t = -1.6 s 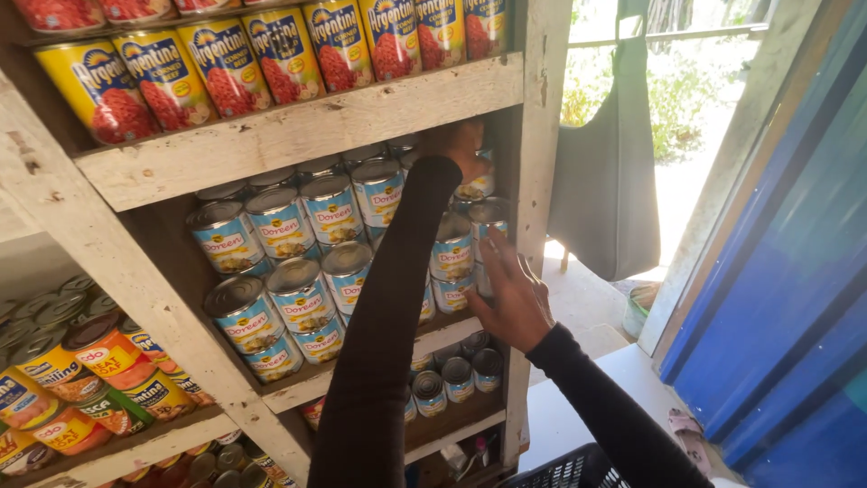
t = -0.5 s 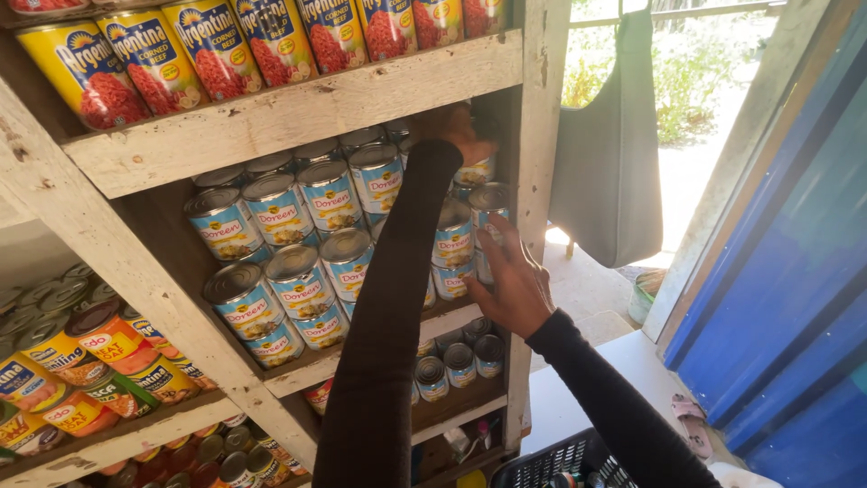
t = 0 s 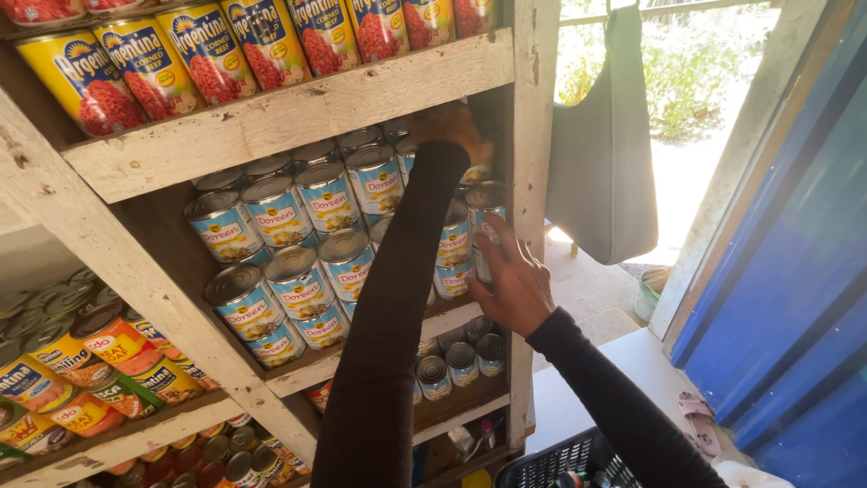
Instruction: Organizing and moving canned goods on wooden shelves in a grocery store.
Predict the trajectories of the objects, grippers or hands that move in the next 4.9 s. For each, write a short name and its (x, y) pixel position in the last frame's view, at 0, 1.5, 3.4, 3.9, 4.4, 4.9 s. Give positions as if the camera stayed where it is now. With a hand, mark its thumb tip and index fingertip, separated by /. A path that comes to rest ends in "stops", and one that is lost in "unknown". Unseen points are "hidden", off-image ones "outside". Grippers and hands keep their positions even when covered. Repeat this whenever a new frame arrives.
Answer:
blue and white Doreen can: (475, 163) (477, 159) (455, 171) stops
blue and white Doreen can: hidden hidden hidden (423, 365) (427, 415) (345, 473)
right hand: (471, 281)/(479, 235) (477, 278)/(481, 241) (402, 361)/(405, 347) (407, 356)/(412, 346) (423, 435)/(436, 390) (366, 487)/(354, 420)

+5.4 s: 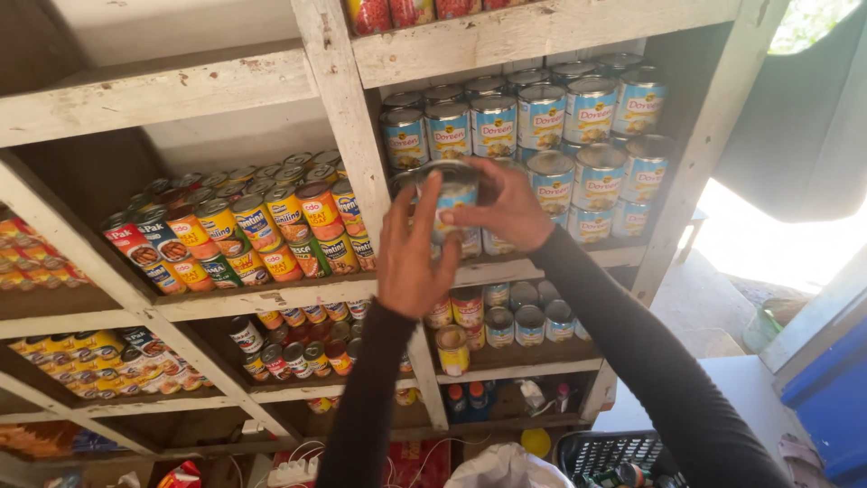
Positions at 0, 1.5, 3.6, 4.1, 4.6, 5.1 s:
blue and white Doreen can: (451, 201) (424, 151) (441, 140) stops
blue and white Doreen can: hidden hidden hidden (510, 309) (529, 338) (505, 312)
left hand: (453, 233)/(432, 181) (438, 170)/(421, 148) outside/(477, 464) unknown
right hand: (451, 220)/(450, 166) (421, 179)/(433, 148) (511, 310)/(514, 293) (491, 299)/(496, 283) (525, 346)/(544, 316) (518, 337)/(512, 276)

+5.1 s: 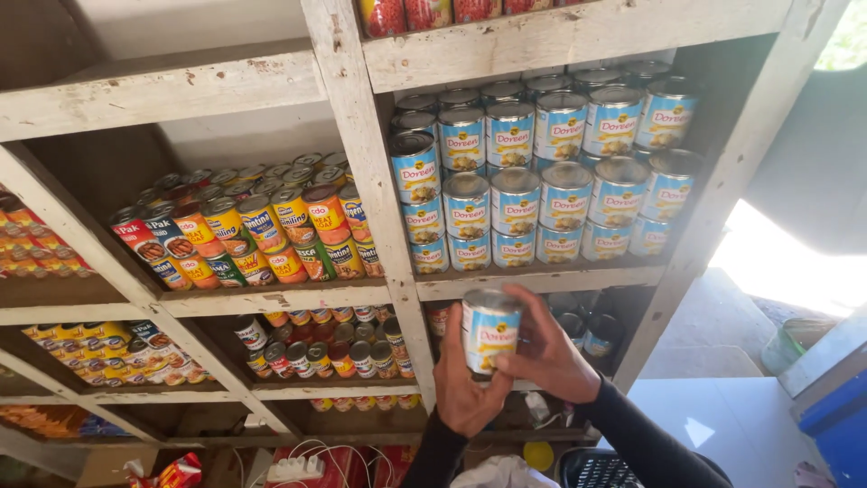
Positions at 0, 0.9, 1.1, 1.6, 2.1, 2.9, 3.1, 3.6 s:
blue and white Doreen can: (490, 331) (477, 169) (472, 161) (466, 157) stops
left hand: (504, 361)/(451, 307) (458, 171)/(465, 152) (451, 155)/(454, 149) (448, 152)/(451, 144) (456, 166)/(458, 132) (439, 234)/(420, 203) (438, 245)/(417, 211) outside/(484, 480)
right hand: (500, 359)/(500, 293) (477, 188)/(490, 135) (470, 178)/(486, 125) (462, 176)/(483, 121) (471, 188)/(487, 115) (469, 240)/(488, 185) (474, 249)/(486, 196) (534, 399)/(530, 381)

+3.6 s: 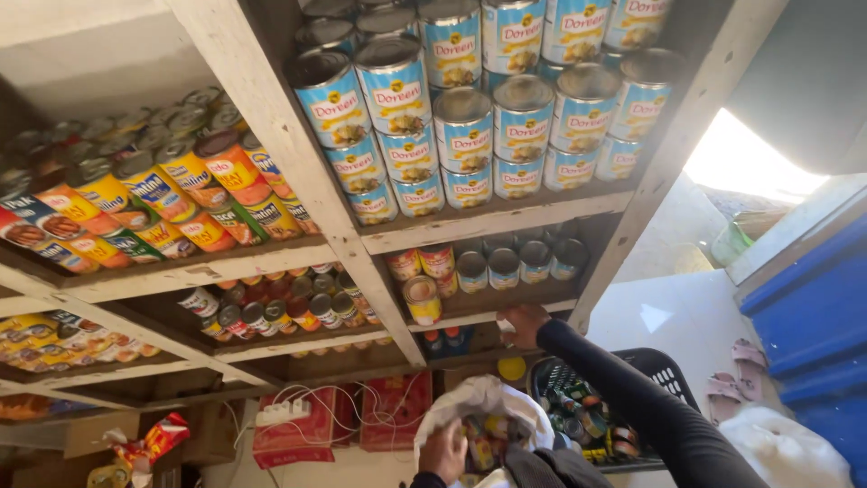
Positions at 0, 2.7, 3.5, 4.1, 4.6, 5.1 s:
blue and white Doreen can: (471, 271) (471, 268) (477, 280) (530, 291) (521, 152) (482, 53)
left hand: (467, 439)/(461, 420) (477, 267)/(467, 249) (485, 301)/(482, 263) (544, 297)/(523, 244) (509, 151)/(507, 124) (481, 40)/(470, 34)
right hand: (504, 339)/(499, 320) (573, 426)/(578, 416) (561, 399)/(563, 383) (516, 319)/(528, 224) (510, 199)/(523, 82) (473, 95)/(476, 0)

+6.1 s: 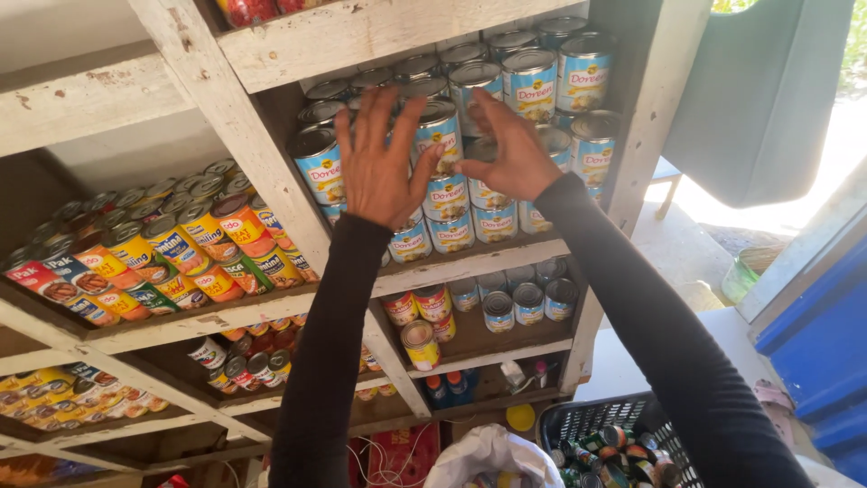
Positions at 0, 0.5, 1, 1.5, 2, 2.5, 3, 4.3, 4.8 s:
blue and white Doreen can: (497, 312) (497, 312) (492, 304) (488, 306) (481, 333) (376, 182) (344, 111) (373, 125) (508, 150)
left hand: (441, 144)/(423, 102) (493, 326)/(494, 311) (505, 330)/(498, 301) (506, 318)/(494, 304) (492, 346)/(470, 329) (397, 226)/(325, 174) (333, 155)/(301, 106) (375, 176)/(321, 105) (481, 199)/(483, 138)
right hand: (455, 173)/(475, 88) (521, 305)/(520, 292) (527, 459)/(524, 436) (553, 456)/(551, 448) (526, 405)/(530, 360) (382, 221)/(384, 130) (332, 154)/(340, 69) (376, 174)/(370, 73) (503, 201)/(508, 103)

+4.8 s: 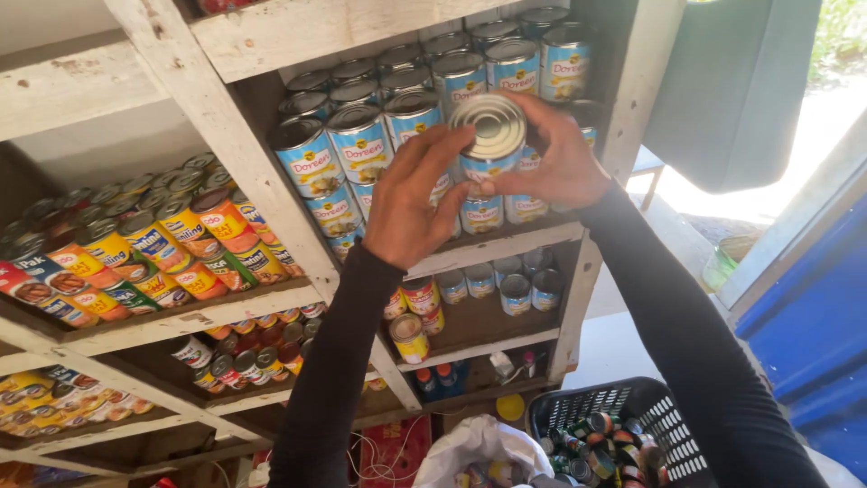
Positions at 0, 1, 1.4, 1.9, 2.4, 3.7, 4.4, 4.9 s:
blue and white Doreen can: (489, 138) (430, 75) (363, 82) (325, 85) (305, 95) (287, 104) (287, 101) (289, 112)
left hand: (465, 187)/(464, 127) (281, 208)/(264, 186) (284, 205)/(262, 179) (292, 211)/(264, 177) (295, 217)/(262, 180) (298, 222)/(263, 176) (300, 226)/(261, 178) (328, 204)/(316, 160)
right hand: (486, 189)/(488, 94) (419, 82)/(429, 21) (346, 84)/(352, 20) (297, 71)/(286, 50) (293, 81)/(276, 47) (275, 108)/(288, 56) (283, 101)/(286, 64) (402, 185)/(389, 152)

